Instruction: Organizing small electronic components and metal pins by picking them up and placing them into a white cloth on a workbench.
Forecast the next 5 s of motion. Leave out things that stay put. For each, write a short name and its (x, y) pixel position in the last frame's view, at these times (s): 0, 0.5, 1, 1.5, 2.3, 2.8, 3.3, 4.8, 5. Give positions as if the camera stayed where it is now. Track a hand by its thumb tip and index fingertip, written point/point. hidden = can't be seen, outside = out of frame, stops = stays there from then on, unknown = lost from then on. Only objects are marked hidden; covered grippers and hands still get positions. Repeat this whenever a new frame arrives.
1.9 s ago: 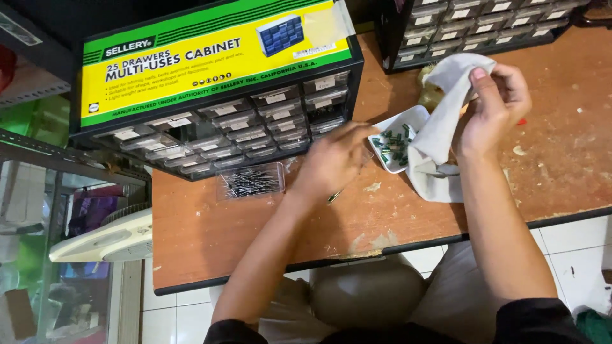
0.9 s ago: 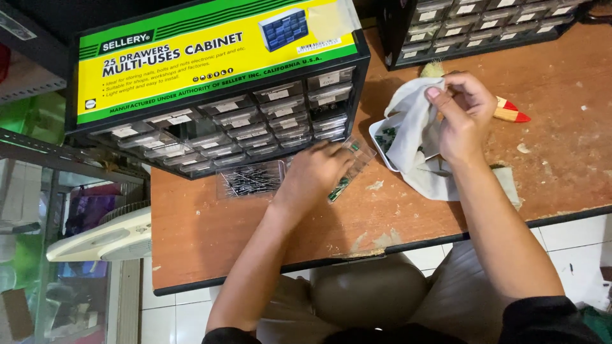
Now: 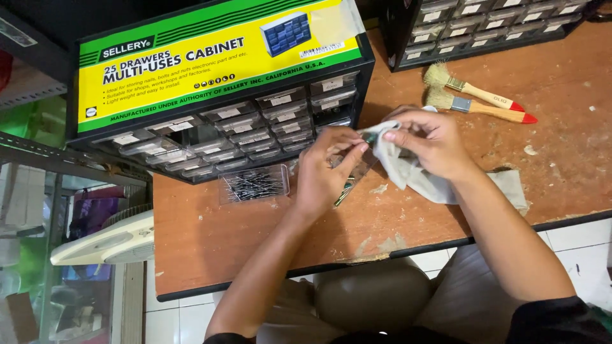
white cloth: (413, 172) (411, 175) (407, 177) (407, 169) (399, 176) (401, 178) (397, 175) (395, 177) (391, 177)
small green capacitor: (369, 139) (367, 140) (366, 142) (360, 135) (375, 138) (375, 139) (375, 139) (381, 145) (376, 145)
left hand: (365, 144)/(357, 134) (362, 146)/(354, 138) (366, 148)/(361, 142) (355, 142)/(350, 140) (371, 144)/(370, 147) (377, 138)/(378, 138) (370, 145)/(369, 148) (375, 148)/(365, 142) (372, 146)/(361, 132)
right hand: (384, 140)/(383, 134) (382, 142)/(381, 135) (371, 149)/(371, 141) (377, 127)/(376, 117) (387, 127)/(386, 116) (388, 133)/(388, 125) (387, 126)/(393, 116) (383, 150)/(380, 142) (379, 150)/(380, 146)

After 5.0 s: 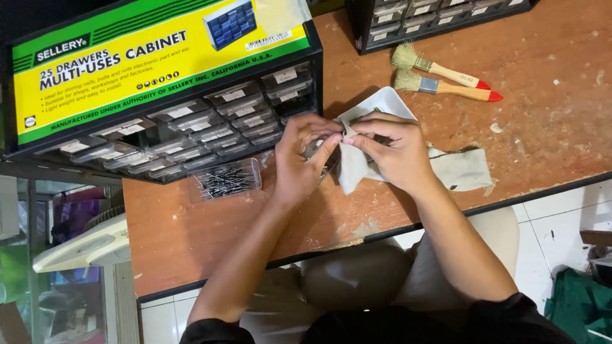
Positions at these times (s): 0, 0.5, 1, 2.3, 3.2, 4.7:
white cloth: (360, 164) (356, 160) (358, 165) (356, 157) (365, 151) (390, 185)
left hand: (339, 135)/(327, 121) (340, 132)/(340, 122) (343, 135)/(328, 124) (340, 132)/(333, 115) (338, 129)/(327, 123) (326, 169)/(320, 166)
right hand: (346, 138)/(347, 135) (344, 131)/(345, 125) (350, 128)/(351, 124) (360, 125)/(361, 124) (379, 115)/(376, 114) (348, 146)/(341, 132)

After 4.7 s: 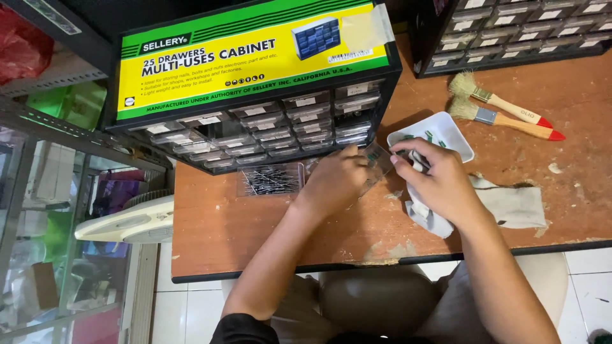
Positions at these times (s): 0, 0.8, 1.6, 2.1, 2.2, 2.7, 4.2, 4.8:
white cloth: (435, 210) (407, 183) (406, 180) (409, 181) (410, 181) (434, 166) (415, 54) (402, 40)
left hand: (366, 185)/(360, 181) (378, 167)/(385, 156) (357, 193)/(360, 189) (359, 189)/(363, 178) (361, 188)/(364, 180) (379, 185)/(382, 183) outside outside
right hand: (396, 165)/(391, 150) (403, 151)/(421, 127) (405, 142)/(425, 119) (411, 139)/(432, 116) (411, 141)/(432, 117) (427, 120)/(448, 89) outside outside

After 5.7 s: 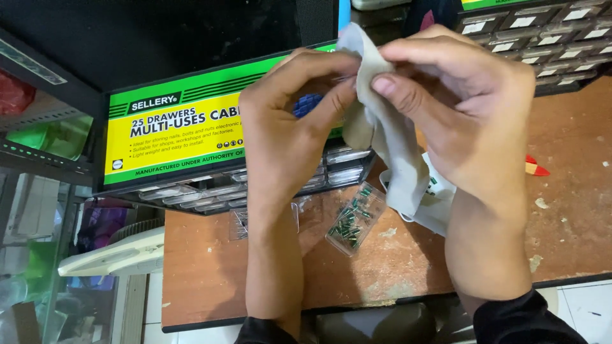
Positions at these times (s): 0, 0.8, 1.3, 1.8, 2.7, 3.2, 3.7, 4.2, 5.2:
white cloth: (392, 134) (391, 132) (390, 134) (386, 136) (387, 137) (383, 151) (382, 148) (381, 141) (396, 154)
small green capacitor: hidden (360, 68) hidden hidden (356, 74) (356, 75) (356, 76) (356, 78) (342, 89)
left hand: (361, 80)/(360, 63) (356, 83)/(357, 70) (346, 83)/(349, 76) (353, 82)/(355, 71) (347, 83)/(338, 61) (344, 93)/(334, 70) (353, 83)/(348, 52) (356, 88)/(337, 55) (353, 101)/(340, 81)
right hand: (376, 74)/(384, 47) (375, 77)/(385, 50) (369, 81)/(379, 59) (365, 83)/(374, 58) (364, 85)/(371, 60) (350, 94)/(356, 77) (358, 84)/(372, 77) (362, 78)/(368, 70) (359, 81)/(359, 73)

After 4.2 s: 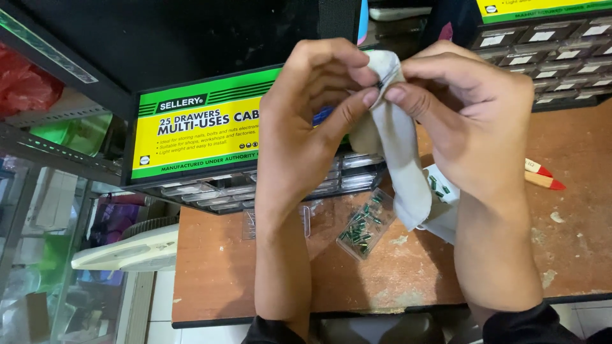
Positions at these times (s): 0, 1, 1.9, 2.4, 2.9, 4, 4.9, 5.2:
white cloth: (400, 148) (414, 161) (440, 127) (505, 182) (540, 211) (433, 186) (423, 215) (425, 215)
small green capacitor: (379, 86) (364, 96) (405, 83) (480, 141) hidden hidden hidden hidden
left hand: (379, 96)/(363, 64) (374, 108)/(364, 89) (406, 101)/(393, 59) (471, 159)/(477, 137) (426, 183)/(432, 186) (395, 207)/(390, 194) (377, 188)/(374, 187) (378, 185)/(376, 185)
right hand: (384, 87)/(390, 79) (380, 89)/(382, 82) (447, 65)/(454, 45) unknown

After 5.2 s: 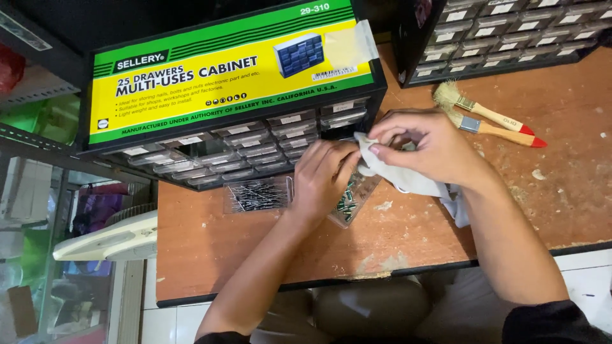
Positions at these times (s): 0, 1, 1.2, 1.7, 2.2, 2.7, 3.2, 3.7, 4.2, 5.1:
right hand: (378, 155)/(368, 141) (378, 147)/(371, 135) (370, 153)/(364, 141) (368, 150)/(363, 140) (372, 147)/(365, 135) (366, 148)/(359, 136) (368, 144)/(361, 135) (371, 149)/(365, 137) stops

